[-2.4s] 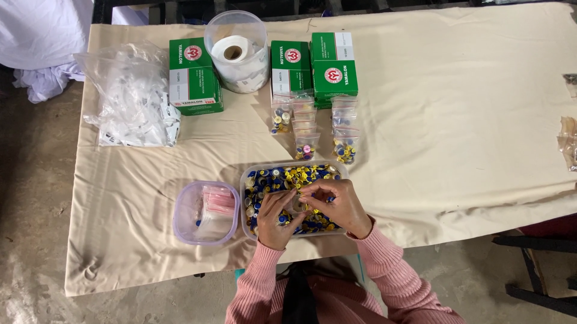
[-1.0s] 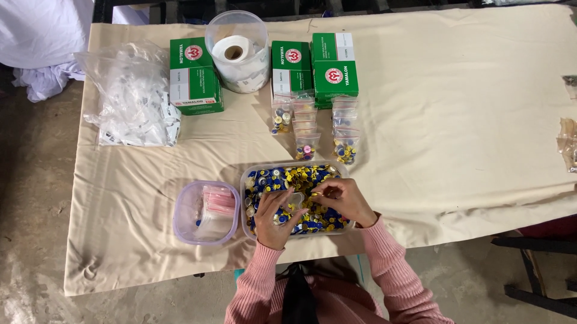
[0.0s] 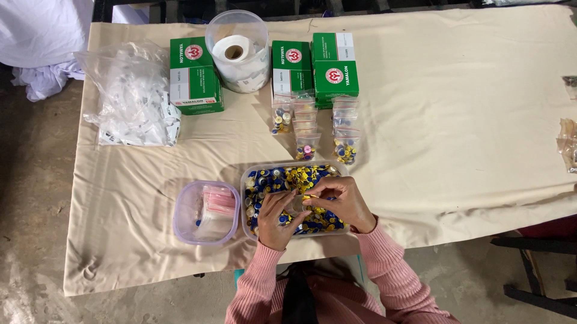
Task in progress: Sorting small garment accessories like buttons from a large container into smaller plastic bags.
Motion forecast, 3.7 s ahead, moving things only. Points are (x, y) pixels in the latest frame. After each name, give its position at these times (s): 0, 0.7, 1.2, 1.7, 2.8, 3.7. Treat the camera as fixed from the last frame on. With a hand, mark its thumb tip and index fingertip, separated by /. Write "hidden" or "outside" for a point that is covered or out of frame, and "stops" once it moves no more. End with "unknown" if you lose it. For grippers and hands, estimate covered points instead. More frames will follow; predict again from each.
right hand: (306, 200)/(304, 194) (303, 203)/(300, 196) (305, 204)/(301, 197) (303, 203)/(301, 197) (304, 201)/(311, 209) (309, 198)/(303, 193)

